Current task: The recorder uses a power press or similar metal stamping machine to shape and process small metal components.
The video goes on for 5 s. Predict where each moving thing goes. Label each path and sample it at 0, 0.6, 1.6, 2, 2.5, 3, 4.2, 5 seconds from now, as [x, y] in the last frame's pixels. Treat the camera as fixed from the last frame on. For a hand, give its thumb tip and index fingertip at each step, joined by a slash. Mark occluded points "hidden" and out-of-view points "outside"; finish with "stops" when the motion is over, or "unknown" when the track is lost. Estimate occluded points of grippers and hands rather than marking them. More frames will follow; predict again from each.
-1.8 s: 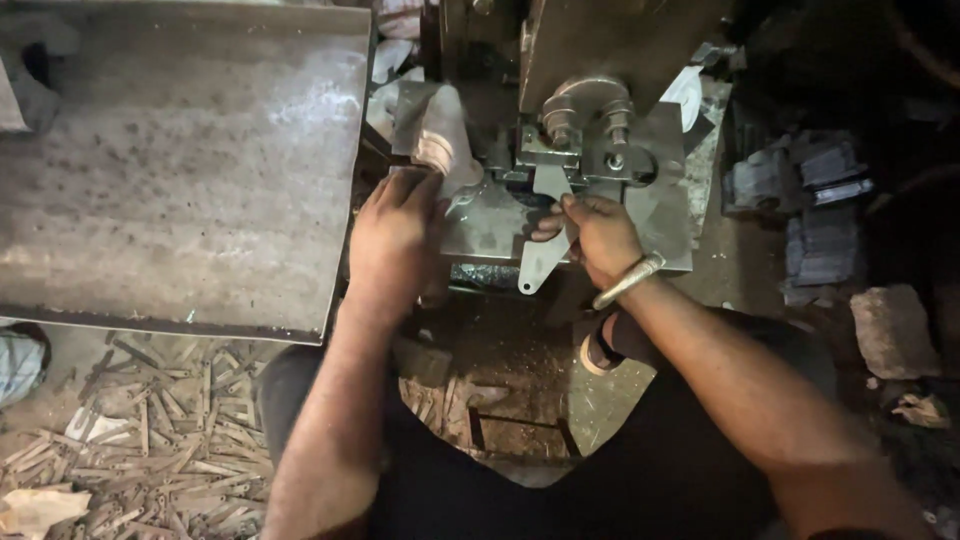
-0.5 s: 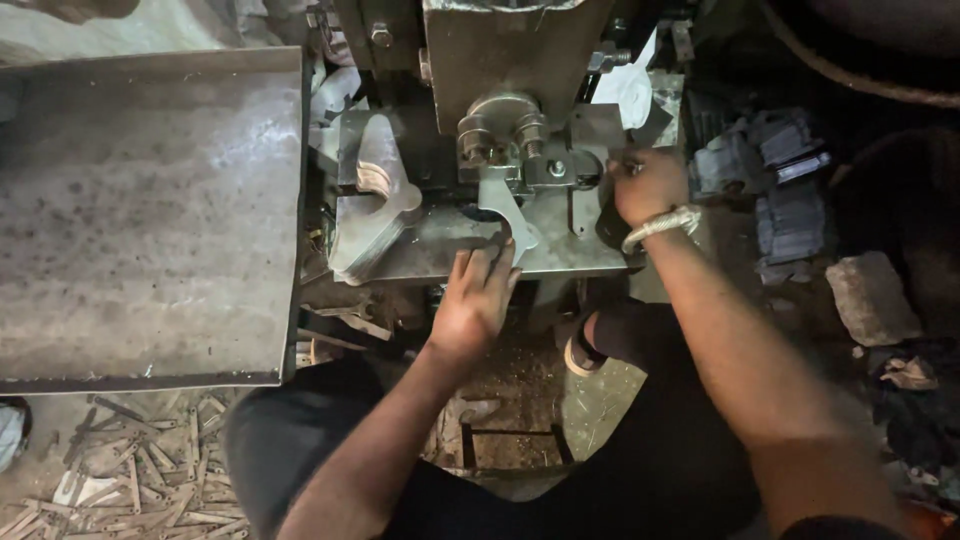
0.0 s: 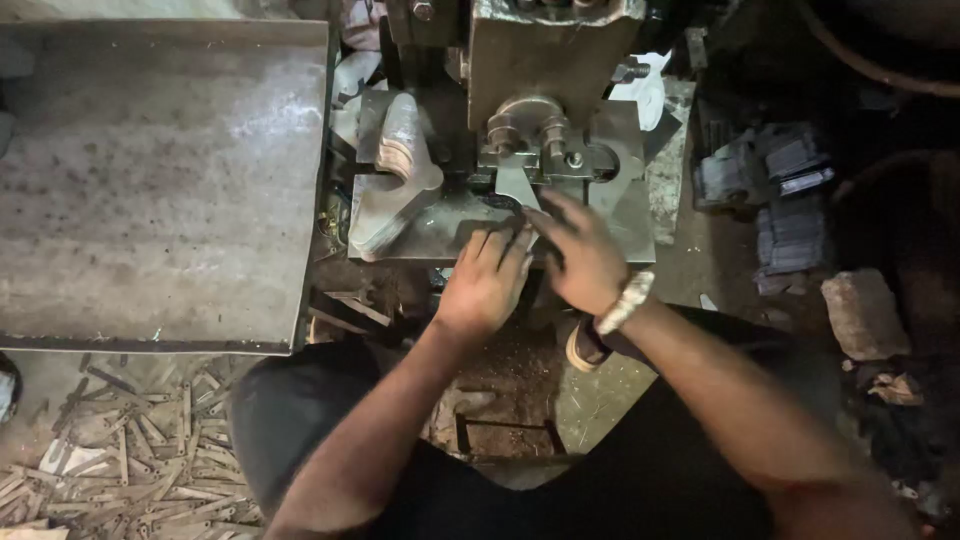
flat notched metal plate: [523, 197] [534, 244] [583, 242] [639, 177] [638, 171] [638, 171] [638, 171] hidden
flat notched metal plate: [418, 165] [418, 165] [535, 215] [537, 214] [539, 214] [526, 249] [599, 249] [621, 194]
flat notched metal plate: hidden hidden [426, 169] [426, 169] [426, 169] [426, 169] [545, 223] [538, 214]
left hand: [527, 263]/[526, 229] [398, 221]/[387, 186] [530, 271]/[531, 240] [536, 267]/[533, 234] [537, 266]/[536, 236] [468, 265]/[457, 214] [536, 275]/[538, 243] [534, 267]/[532, 231]
right hand: [559, 243]/[541, 205] [537, 215]/[524, 231] [599, 232]/[590, 234] [645, 165]/[655, 160] [593, 229]/[581, 202] [534, 267]/[525, 257] [617, 236]/[609, 231] [631, 188]/[633, 169]

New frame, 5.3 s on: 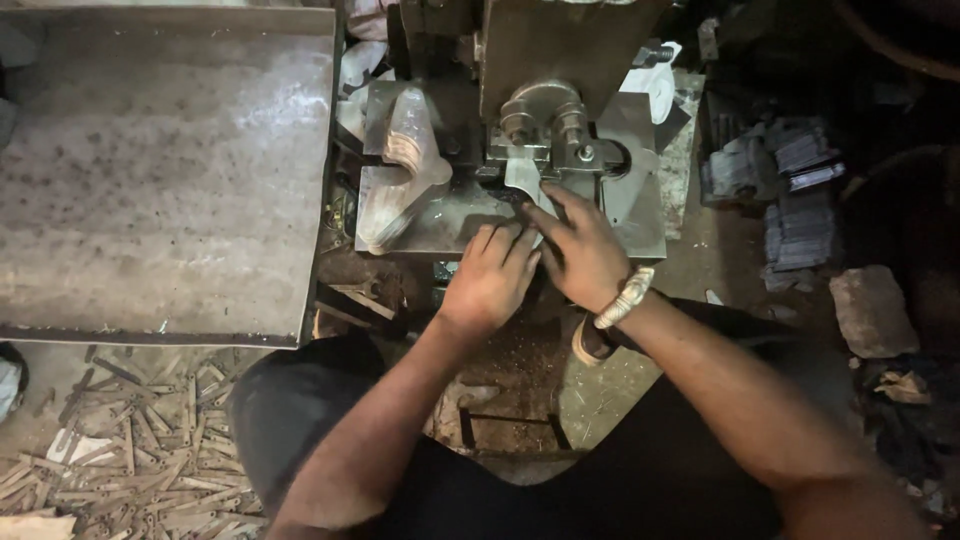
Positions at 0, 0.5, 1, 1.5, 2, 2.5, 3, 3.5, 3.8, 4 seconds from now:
flat notched metal plate: [533, 192] [536, 236] [532, 226] [562, 243] [646, 161] stops
flat notched metal plate: [427, 159] [427, 159] [427, 159] [530, 204] [553, 202] [541, 198] [530, 256] [537, 231] [537, 233] [545, 245]
flat notched metal plate: hidden hidden hidden [428, 158] [428, 158] [428, 158] [428, 158] [428, 158] [474, 203] [531, 206]
left hand: [535, 263]/[535, 231] [407, 213]/[397, 174] [411, 206]/[403, 176] [521, 265]/[522, 231] [545, 257]/[541, 219] [540, 254]/[539, 221] [433, 221]/[420, 176] [421, 217]/[411, 186] [453, 252]/[466, 217] [509, 278]/[525, 242]
right hand: [549, 249]/[530, 210] [539, 208]/[525, 219] [537, 193]/[524, 206] [570, 216]/[565, 218] [654, 143]/[665, 141] [579, 226]/[560, 195] [534, 248]/[524, 251] [541, 201]/[528, 210] [541, 205]/[529, 212] [562, 213]/[555, 216]

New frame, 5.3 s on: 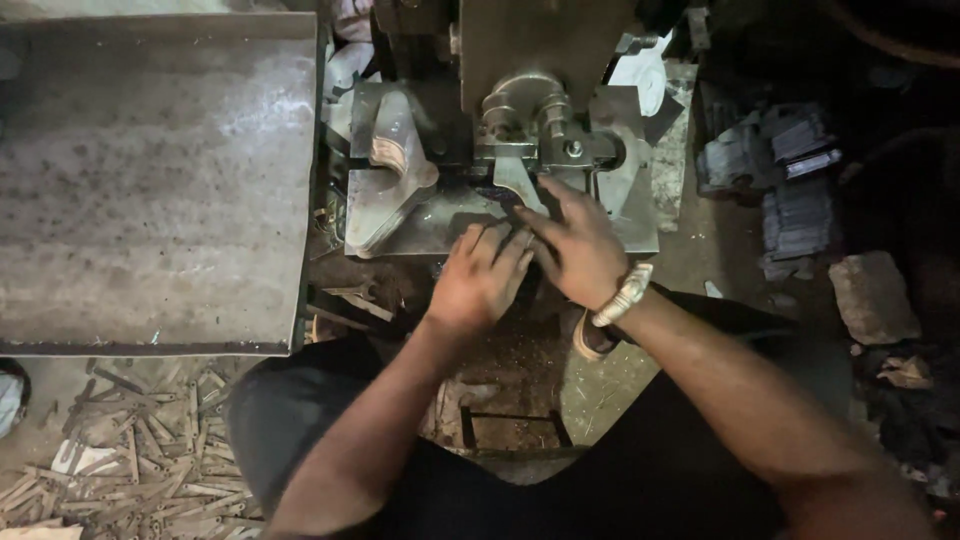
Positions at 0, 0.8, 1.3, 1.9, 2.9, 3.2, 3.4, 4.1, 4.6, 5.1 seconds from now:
flat notched metal plate: [522, 191] [526, 224] [519, 254] [628, 152] [623, 145] [623, 145] [623, 145] [623, 145] hidden hidden
flat notched metal plate: [414, 164] [414, 164] [508, 209] [525, 200] [522, 241] [529, 220] [524, 218] [573, 228] [637, 151] [636, 149]
flat notched metal plate: hidden hidden [400, 161] [400, 161] [400, 161] [400, 161] [400, 161] [524, 204] [538, 199] [522, 185]
left hand: [528, 263]/[524, 230] [393, 215]/[383, 184] [484, 273]/[488, 240] [524, 253]/[520, 221] [435, 225]/[421, 185] [388, 222]/[384, 180] [388, 219]/[384, 181] [511, 262]/[518, 227] [535, 255]/[529, 224] [529, 251]/[524, 219]
right hand: [541, 248]/[523, 207] [532, 192]/[520, 204] [540, 209]/[533, 212] [634, 134]/[645, 130] [534, 240]/[529, 243] [531, 193]/[521, 203] [528, 188]/[517, 199] [587, 213]/[584, 213] [649, 132]/[658, 128] [561, 231]/[538, 189]

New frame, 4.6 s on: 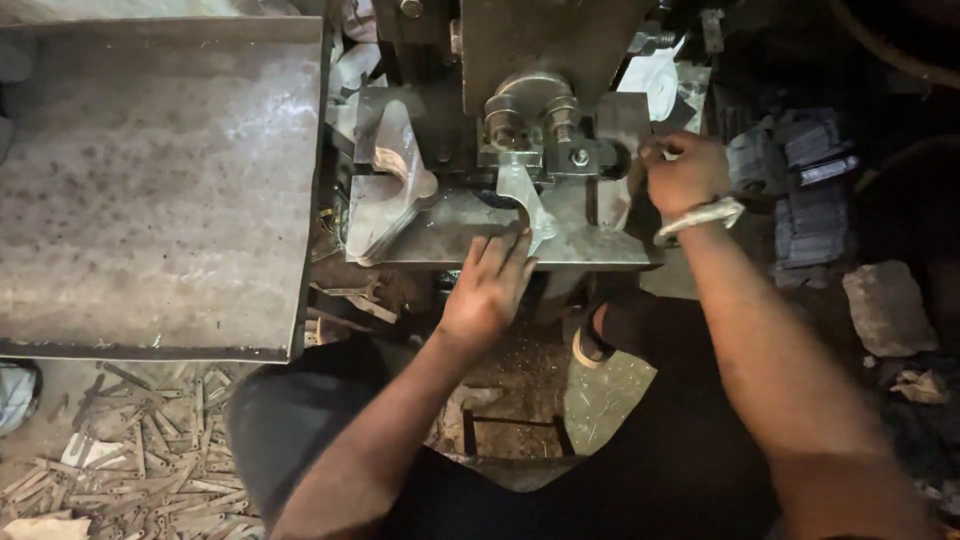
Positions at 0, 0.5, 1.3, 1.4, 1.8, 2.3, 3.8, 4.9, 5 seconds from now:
flat notched metal plate: [534, 212] [518, 197] [537, 228] [537, 227] [542, 229] [642, 199] [626, 181] hidden hidden
flat notched metal plate: [413, 172] [413, 172] [413, 172] [413, 172] [462, 207] [533, 216] [530, 237] [635, 206] [652, 194]
flat notched metal plate: hidden hidden hidden hidden [413, 177] [413, 177] [413, 177] [541, 211] [545, 213]
left hand: [531, 267]/[525, 236] [526, 263]/[520, 231] [395, 230]/[389, 195] [395, 228]/[391, 195] [437, 249]/[436, 220] [529, 264]/[522, 233] [401, 232]/[384, 198] [533, 263]/[531, 228] [539, 265]/[536, 228]
right hand: [647, 145]/[656, 140] [557, 243]/[534, 202] [535, 198]/[525, 213] [536, 199]/[525, 214] [545, 205]/[532, 213] [647, 186]/[651, 180] [533, 207]/[522, 218] [644, 194]/[642, 192] [660, 172]/[661, 169]

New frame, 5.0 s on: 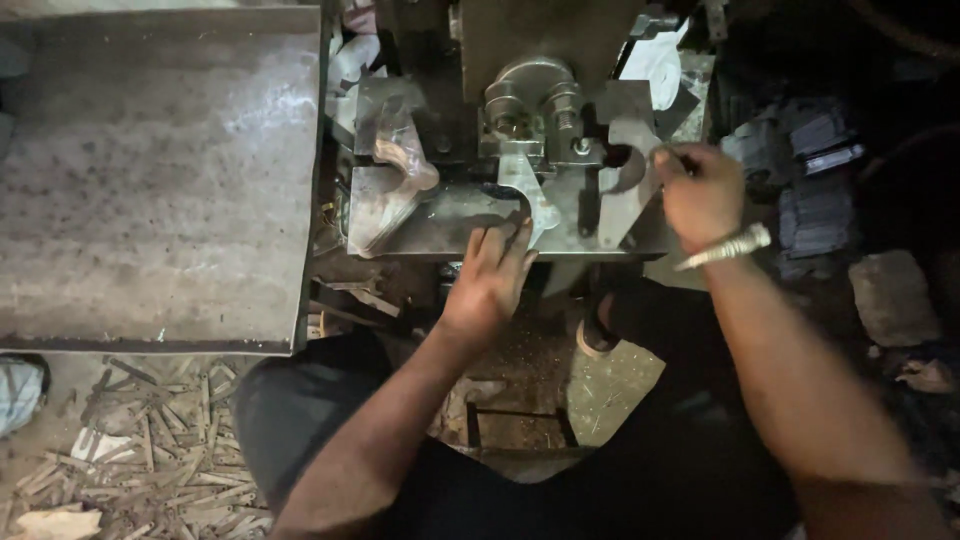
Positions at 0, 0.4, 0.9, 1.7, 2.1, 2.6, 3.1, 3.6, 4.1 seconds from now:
flat notched metal plate: [646, 180] [622, 149] [622, 149] [622, 149] [622, 149] hidden hidden hidden hidden
flat notched metal plate: [535, 204] [528, 199] [502, 188] [523, 222] [516, 220] [641, 172] [634, 158] [625, 142] [625, 142]
flat notched metal plate: [415, 166] [415, 166] [415, 166] [415, 166] [473, 206] [530, 199] [535, 193] [519, 190] [524, 217]
left hand: [531, 258]/[526, 220] [524, 259]/[518, 219] [513, 261]/[505, 230] [372, 229]/[371, 188] [443, 255]/[443, 219] [529, 248]/[522, 216] [531, 248]/[523, 214] [521, 260]/[513, 230] [390, 226]/[373, 187]
right hand: [655, 156]/[656, 152] [641, 138]/[658, 120] [526, 245]/[504, 202] [522, 187]/[510, 202] [525, 190]/[512, 201] [646, 147]/[651, 143] [642, 148]/[649, 120] [533, 247]/[515, 215] [522, 186]/[512, 201]

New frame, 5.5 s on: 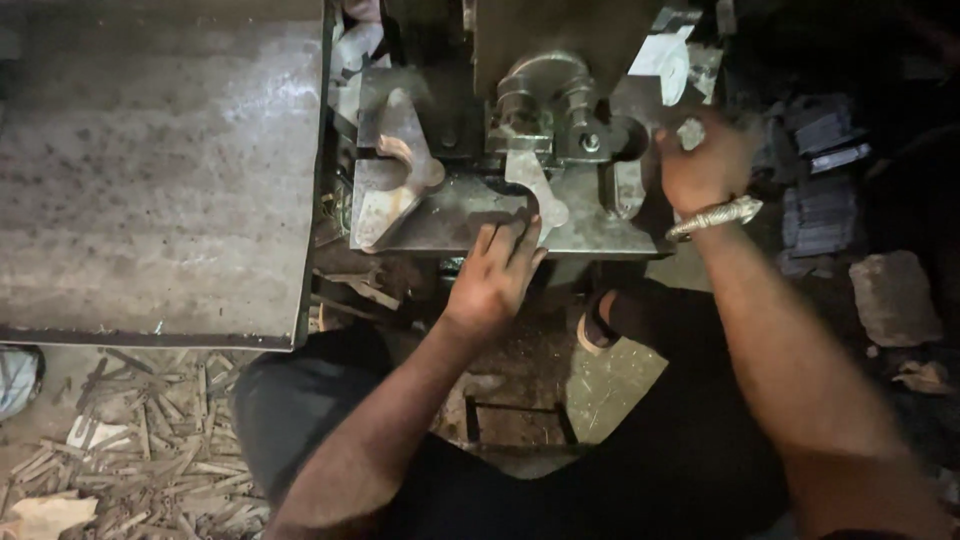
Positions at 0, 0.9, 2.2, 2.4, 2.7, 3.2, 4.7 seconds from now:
flat notched metal plate: [545, 199] [531, 235] [633, 194] [664, 154] [656, 151] [656, 151] hidden
flat notched metal plate: [420, 162] [420, 162] [545, 188] [545, 196] [547, 195] [531, 184] [583, 228]
flat notched metal plate: hidden hidden [423, 155] [423, 155] [423, 155] [423, 155] [536, 200]
left hand: [541, 256]/[535, 218] [468, 233]/[458, 185] [541, 247]/[538, 210] [542, 251]/[541, 214] [541, 255]/[538, 214] [536, 255]/[534, 225] [525, 256]/[527, 223]
right hand: [659, 138]/[675, 123] [556, 252]/[544, 246] [641, 183]/[644, 177] [675, 135]/[681, 131] [673, 130]/[681, 119] [550, 250]/[532, 201] [596, 214]/[591, 209]

